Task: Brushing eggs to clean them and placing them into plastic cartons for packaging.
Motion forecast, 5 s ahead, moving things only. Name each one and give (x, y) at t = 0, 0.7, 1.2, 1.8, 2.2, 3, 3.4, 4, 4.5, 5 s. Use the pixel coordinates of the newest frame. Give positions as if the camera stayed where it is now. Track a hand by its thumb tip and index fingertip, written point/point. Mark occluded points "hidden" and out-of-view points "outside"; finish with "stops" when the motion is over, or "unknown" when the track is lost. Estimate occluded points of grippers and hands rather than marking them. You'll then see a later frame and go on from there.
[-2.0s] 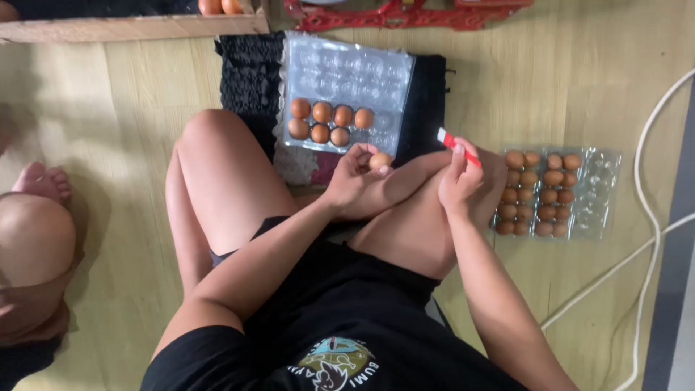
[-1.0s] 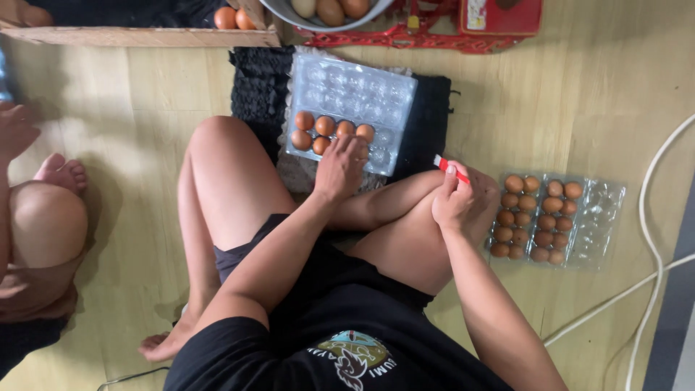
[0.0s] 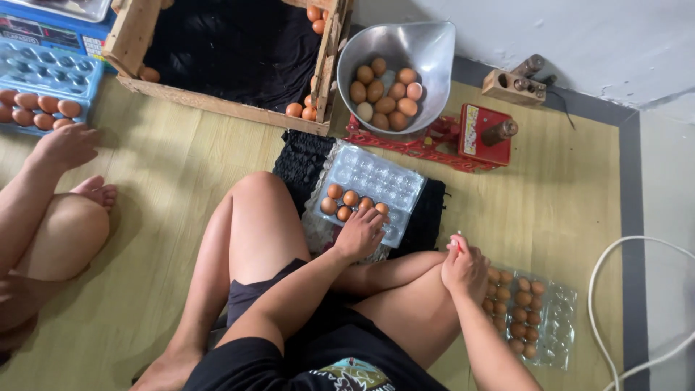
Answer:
red brush with white bristles: (455, 243) (458, 230) (455, 233) (453, 230) (459, 235) (444, 259) (447, 263) (400, 289) (397, 294) (393, 288)
brown egg: (407, 76) (407, 76) (393, 120) (369, 191) (347, 239) (318, 243) (331, 236) (355, 269) (358, 275) (356, 279)
left hand: (383, 234)/(384, 224) (411, 84)/(405, 80) (412, 73)/(400, 66) (374, 178)/(372, 190) (350, 229)/(350, 240) (317, 231)/(324, 241) (326, 227)/(337, 228) (354, 268)/(364, 264) (360, 284)/(368, 269) (362, 299)/(363, 274)
right hand: (454, 244)/(451, 240) (453, 231)/(449, 225) (451, 233)/(447, 228) (448, 229)/(447, 225) (450, 234)/(450, 231) (445, 261)/(442, 247) (453, 267)/(448, 250) (403, 284)/(388, 279) (399, 287)/(385, 287) (396, 283)/(385, 280)

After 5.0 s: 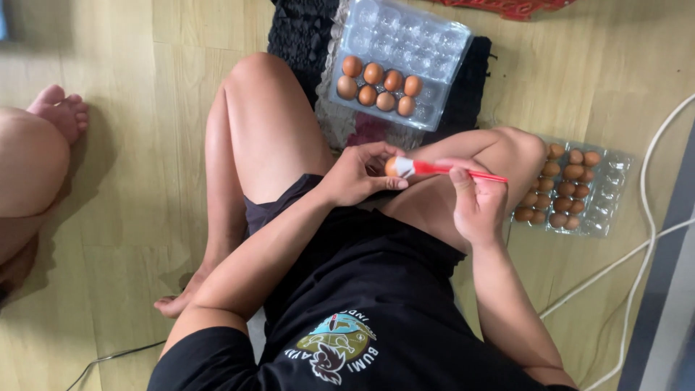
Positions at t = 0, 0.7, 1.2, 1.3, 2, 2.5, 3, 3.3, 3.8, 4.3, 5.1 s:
brown egg: (396, 167) (397, 159) (398, 157) (399, 157) (400, 159) (398, 157) (394, 152) (393, 154) (391, 152) (393, 157) (390, 158)
left hand: (406, 189)/(404, 160) (402, 172)/(410, 145) (396, 163)/(403, 144) (396, 160)/(405, 146) (398, 166)/(406, 146) (398, 168)/(407, 146) (394, 167)/(402, 139) (396, 166)/(401, 139) (394, 165)/(396, 136) (393, 168)/(394, 144) (395, 174)/(398, 143)

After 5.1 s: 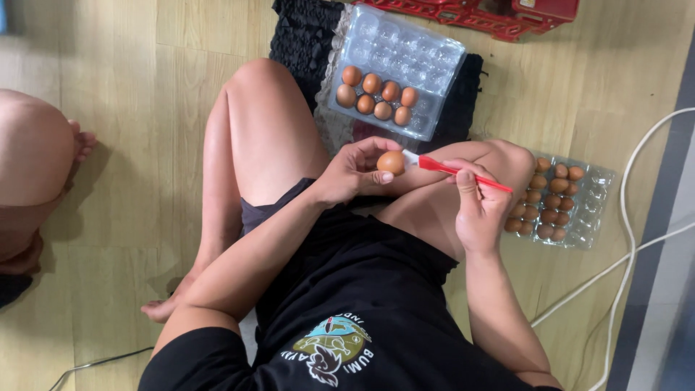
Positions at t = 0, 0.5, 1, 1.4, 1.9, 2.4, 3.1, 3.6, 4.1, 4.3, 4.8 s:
left hand: (395, 180)/(399, 150) (396, 178)/(400, 147) (393, 176)/(397, 144) (393, 175)/(393, 146) (392, 167)/(398, 143) (389, 161)/(397, 138) (394, 175)/(404, 147) (392, 173)/(401, 149) (394, 172)/(400, 149) (389, 164)/(394, 142) (388, 162)/(396, 143)
right hand: (464, 168)/(449, 163) (455, 173)/(437, 169) (458, 169)/(445, 164) (461, 168)/(448, 161) (454, 173)/(438, 172) (460, 170)/(441, 167) (465, 167)/(447, 162) (460, 167)/(443, 166) (455, 170)/(438, 169) (454, 173)/(435, 171) (466, 167)/(449, 162)

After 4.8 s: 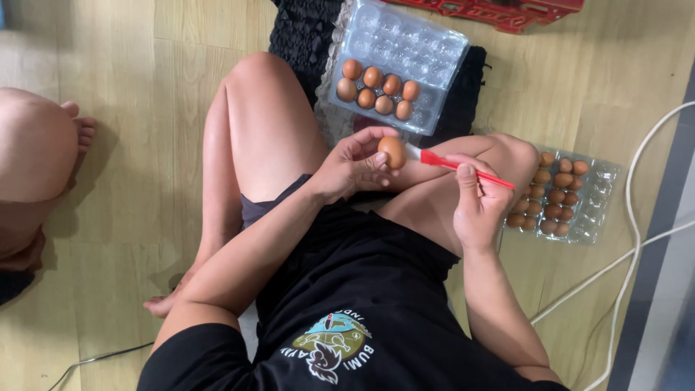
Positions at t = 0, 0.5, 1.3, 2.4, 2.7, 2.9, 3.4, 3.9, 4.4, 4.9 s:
red brush with white bristles: (460, 167) (458, 169) (456, 168) (454, 171) (446, 172) (447, 172) (445, 171) (440, 175) (427, 185) (430, 182)
brown egg: (392, 152) (391, 154) (397, 157) (383, 160) (381, 164) (383, 164) (383, 170) (388, 175) (389, 164) (387, 172)
left hand: (386, 155)/(394, 136) (385, 152)/(392, 137) (390, 163)/(402, 139) (395, 158)/(402, 154) (397, 170)/(393, 158) (400, 173)/(397, 164) (398, 187)/(389, 178) (394, 193)/(383, 175) (393, 183)/(394, 159) (392, 188)/(391, 161)
right hand: (465, 159)/(448, 154) (461, 161)/(444, 158) (464, 161)/(446, 158) (461, 162)/(443, 160) (453, 163)/(435, 164) (453, 161)/(433, 164) (448, 163)/(430, 162) (440, 167)/(426, 165) (424, 179)/(415, 176) (421, 177)/(414, 172)

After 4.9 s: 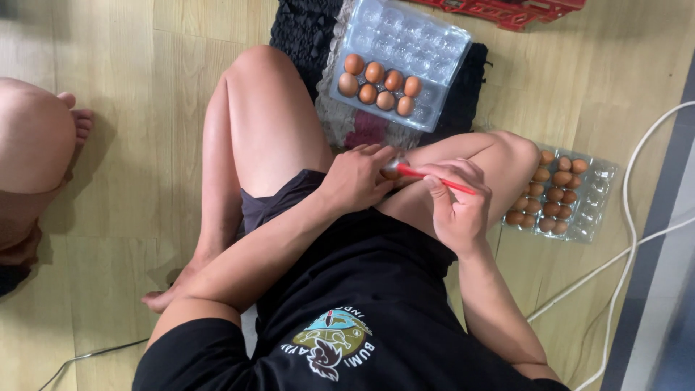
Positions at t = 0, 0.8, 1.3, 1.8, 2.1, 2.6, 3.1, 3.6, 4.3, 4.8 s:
red brush with white bristles: (434, 179) (452, 167) (458, 163) (456, 160) (452, 160) (458, 159) (460, 160) (454, 162) (457, 164) (446, 167)
brown egg: (390, 169) (392, 156) (393, 153) (391, 148) (392, 143) (391, 143) (399, 153) (399, 145) (399, 152) (395, 145)
left hand: (395, 185)/(394, 158) (396, 166)/(404, 145) (406, 172)/(404, 143) (398, 162)/(396, 133) (392, 148)/(398, 125) (392, 151)/(392, 126) (394, 157)/(400, 138) (393, 150)/(403, 128) (393, 153)/(405, 134) (386, 144)/(398, 132)
right hand: (426, 174)/(419, 169) (458, 158)/(442, 157) (461, 153)/(443, 154) (472, 155)/(452, 154) (467, 153)/(449, 152) (463, 154)/(449, 149) (461, 151)/(445, 148) (457, 155)/(443, 150) (460, 158)/(445, 153) (452, 158)/(437, 157)

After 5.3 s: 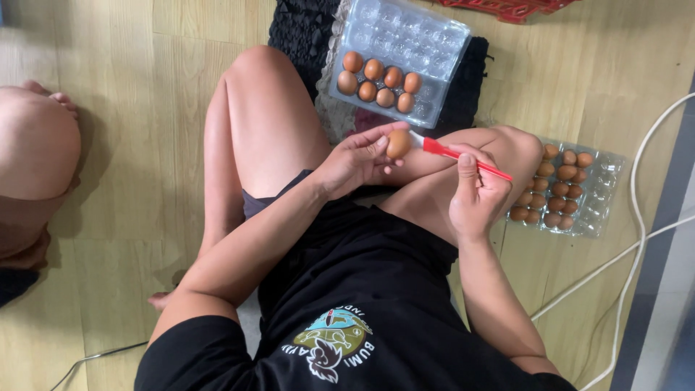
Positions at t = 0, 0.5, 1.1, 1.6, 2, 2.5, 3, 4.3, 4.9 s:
red brush with white bristles: (460, 157) (461, 160) (464, 161) (460, 162) (447, 168) (446, 168) (493, 136) (504, 121) (511, 113)
brown egg: (397, 143) (401, 150) (398, 153) (396, 160) (394, 167) (392, 162) (402, 153) (440, 88) (440, 88)
left hand: (387, 140)/(404, 127) (395, 149)/(409, 135) (401, 157)/(406, 137) (410, 180)/(407, 149) (409, 180)/(409, 152) (403, 178)/(407, 149) (412, 174)/(410, 140) (461, 40)/(468, 19) outside
right hand: (467, 152)/(452, 145) (472, 151)/(453, 149) (468, 149)/(450, 148) (463, 151)/(447, 154) (449, 160)/(437, 158) (446, 161)/(434, 163) (493, 130)/(483, 125) (500, 118)/(496, 116) (508, 113)/(502, 108)

